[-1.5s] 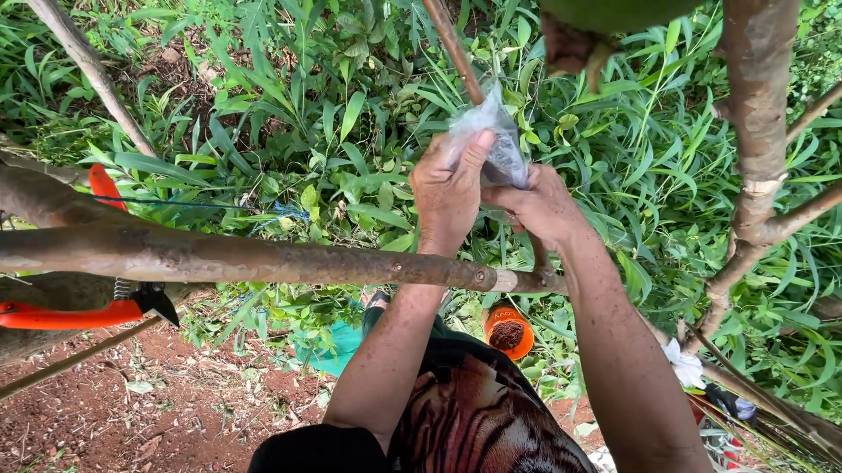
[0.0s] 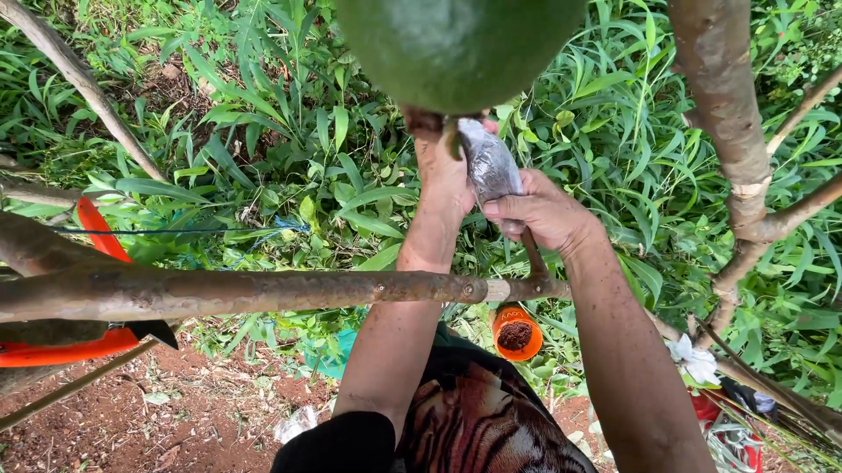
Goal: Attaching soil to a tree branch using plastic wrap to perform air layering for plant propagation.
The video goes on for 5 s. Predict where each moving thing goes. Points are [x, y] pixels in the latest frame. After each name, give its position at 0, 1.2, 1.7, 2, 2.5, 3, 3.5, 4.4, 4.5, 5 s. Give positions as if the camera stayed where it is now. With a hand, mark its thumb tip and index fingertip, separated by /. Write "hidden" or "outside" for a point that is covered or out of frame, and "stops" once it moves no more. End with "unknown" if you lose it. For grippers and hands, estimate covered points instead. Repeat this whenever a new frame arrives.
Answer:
left hand: [450, 103]/[474, 103] [464, 103]/[487, 101] [451, 114]/[451, 77] [498, 119]/[499, 102] [493, 104]/[501, 113] [484, 80]/[493, 94] [486, 74]/[493, 96] [476, 58]/[489, 87] [470, 63]/[485, 94] [467, 58]/[481, 88]
right hand: [485, 212]/[489, 212] [479, 206]/[496, 208] [468, 205]/[469, 200] [472, 206]/[475, 202] [474, 212]/[477, 202] [497, 191]/[514, 193] [492, 195]/[492, 174] [479, 191]/[479, 165] [476, 200]/[474, 169] [466, 185]/[517, 137]

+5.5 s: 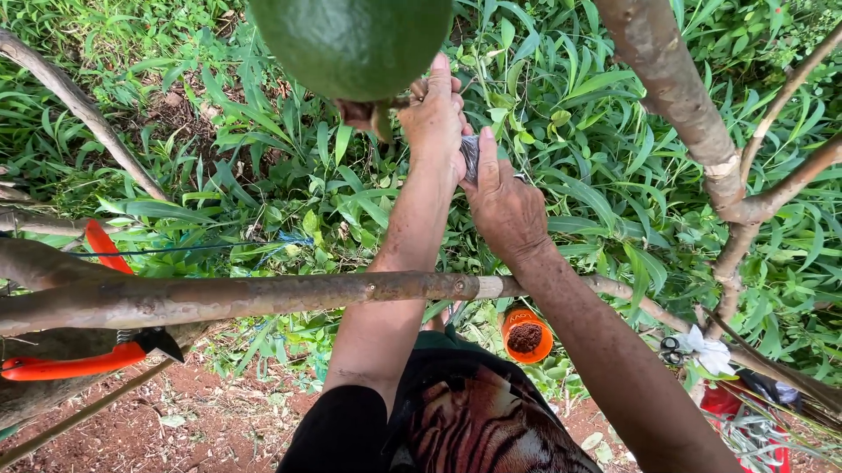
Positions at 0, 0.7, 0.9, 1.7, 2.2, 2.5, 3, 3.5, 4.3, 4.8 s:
clear plastic wrap bundle of soil: [471, 154] [482, 159] [481, 157] [481, 164] [482, 163] [480, 158] [484, 156] [469, 149] [458, 128] [470, 146]
left hand: [443, 62]/[458, 88] [447, 60]/[463, 88] [454, 74]/[466, 89] [453, 68]/[464, 88] [452, 64]/[455, 76] [457, 80]/[464, 77] [471, 82]/[468, 79] [452, 76]/[459, 87] [441, 129]/[462, 130] [440, 132]/[453, 123]
right hand: [458, 180]/[489, 135] [485, 191]/[479, 181] [490, 180]/[483, 195] [484, 210]/[508, 168] [485, 204]/[497, 179] [491, 188]/[505, 138] [487, 186]/[511, 171] [461, 165]/[484, 143] [452, 164]/[485, 139] [452, 164]/[486, 130]

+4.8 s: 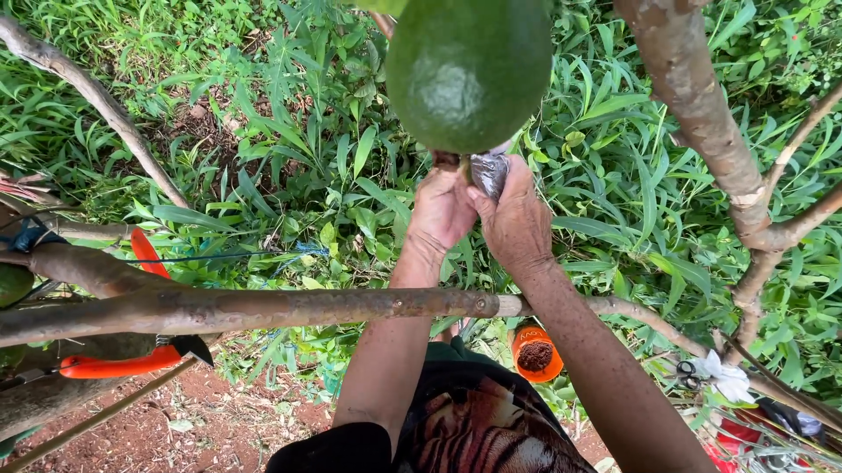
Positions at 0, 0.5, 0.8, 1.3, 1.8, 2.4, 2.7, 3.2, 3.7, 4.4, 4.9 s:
clear plastic wrap bundle of soil: [489, 169] [486, 165] [486, 168] [486, 173] [496, 196] [514, 202] [523, 205] [522, 201] [521, 197] [485, 167] [496, 175]
left hand: [461, 155]/[473, 147] [457, 155]/[456, 142] [464, 160]/[470, 160] [465, 166]/[468, 174] [471, 184]/[475, 179] [474, 173]/[479, 162] [480, 163]/[481, 151] [480, 152]/[471, 137] [487, 140]/[460, 125] [440, 140]/[485, 124] [503, 142]/[490, 140]
right hand: [472, 186]/[505, 154] [472, 188]/[503, 155] [473, 185]/[501, 156] [473, 189]/[503, 156] [483, 199]/[504, 187] [486, 199]/[509, 185] [492, 202]/[513, 185] [557, 210]/[554, 204] [543, 190]/[538, 187] [487, 202]/[481, 198] [505, 210]/[507, 188]

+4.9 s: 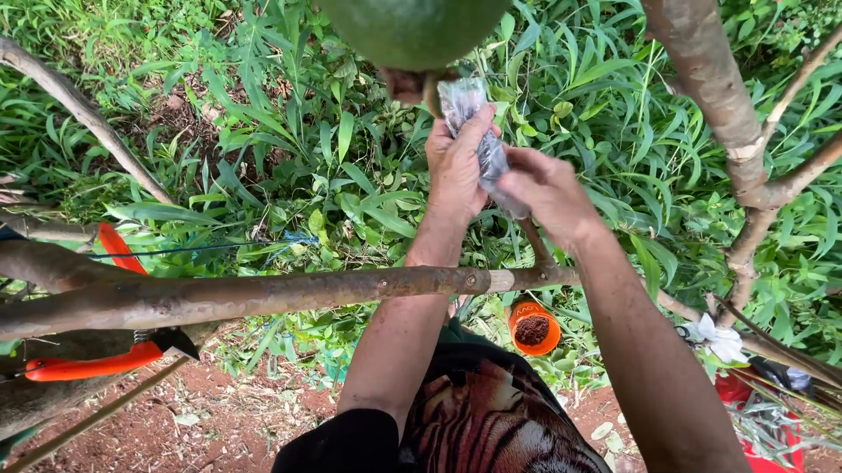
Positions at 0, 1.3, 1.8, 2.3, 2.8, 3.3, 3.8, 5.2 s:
left hand: [489, 108]/[475, 107] [396, 124]/[468, 90] [497, 121]/[475, 84] [477, 99]/[478, 87] stops
right hand: [494, 181]/[496, 159] [470, 189]/[483, 200] [470, 190]/[487, 199] [476, 215]/[484, 194] [494, 212]/[499, 208] [490, 205]/[488, 206] [509, 181]/[495, 186] [513, 184]/[508, 189]

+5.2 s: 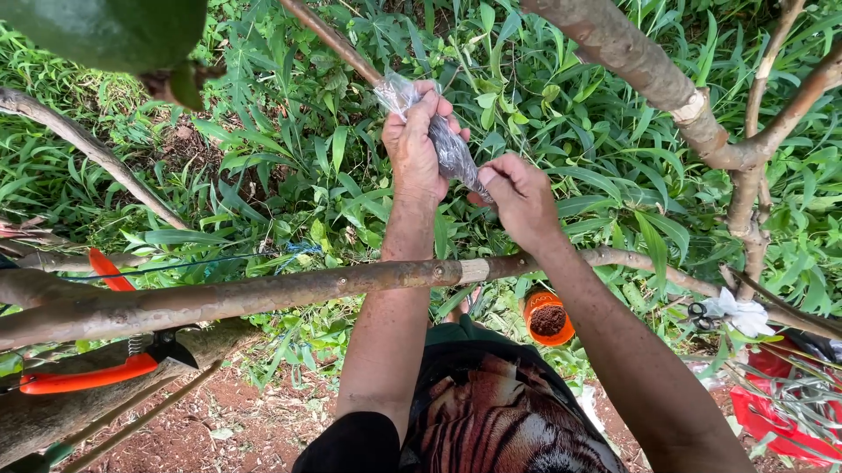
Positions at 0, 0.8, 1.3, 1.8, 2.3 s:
left hand: [431, 96]/[433, 86] [435, 101]/[443, 98] [437, 97]/[449, 103] [444, 95]/[449, 103] [435, 91]/[439, 102]
right hand: [484, 175]/[481, 180] [479, 183]/[480, 180] [472, 182]/[478, 180] [464, 190]/[466, 166] [573, 260]/[559, 268]

